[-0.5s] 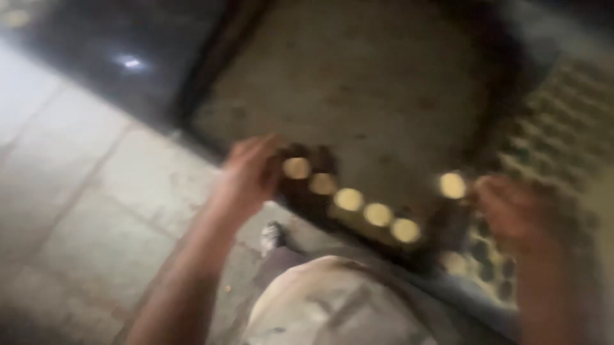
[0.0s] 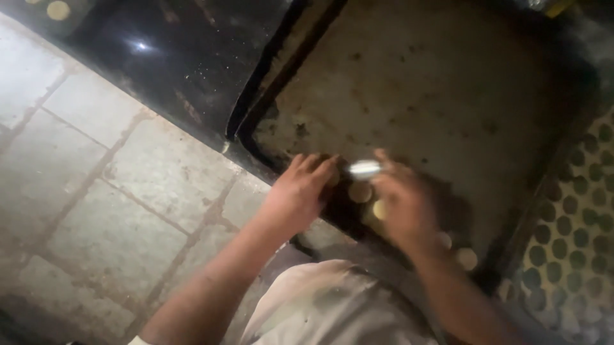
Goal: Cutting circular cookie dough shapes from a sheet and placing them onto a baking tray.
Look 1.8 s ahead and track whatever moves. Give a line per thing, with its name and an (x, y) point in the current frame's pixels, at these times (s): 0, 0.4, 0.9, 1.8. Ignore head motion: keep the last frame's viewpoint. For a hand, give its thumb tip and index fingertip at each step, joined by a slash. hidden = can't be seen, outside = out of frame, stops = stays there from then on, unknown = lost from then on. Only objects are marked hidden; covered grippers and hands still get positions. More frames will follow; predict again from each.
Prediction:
small metal cookie cutter: (364, 169) (536, 228) outside (358, 165)
left hand: (320, 193)/(337, 156) (329, 194)/(340, 161) (308, 171)/(295, 154) (297, 170)/(299, 131)
right hand: (382, 183)/(379, 180) (548, 244)/(539, 248) outside (377, 172)/(372, 166)

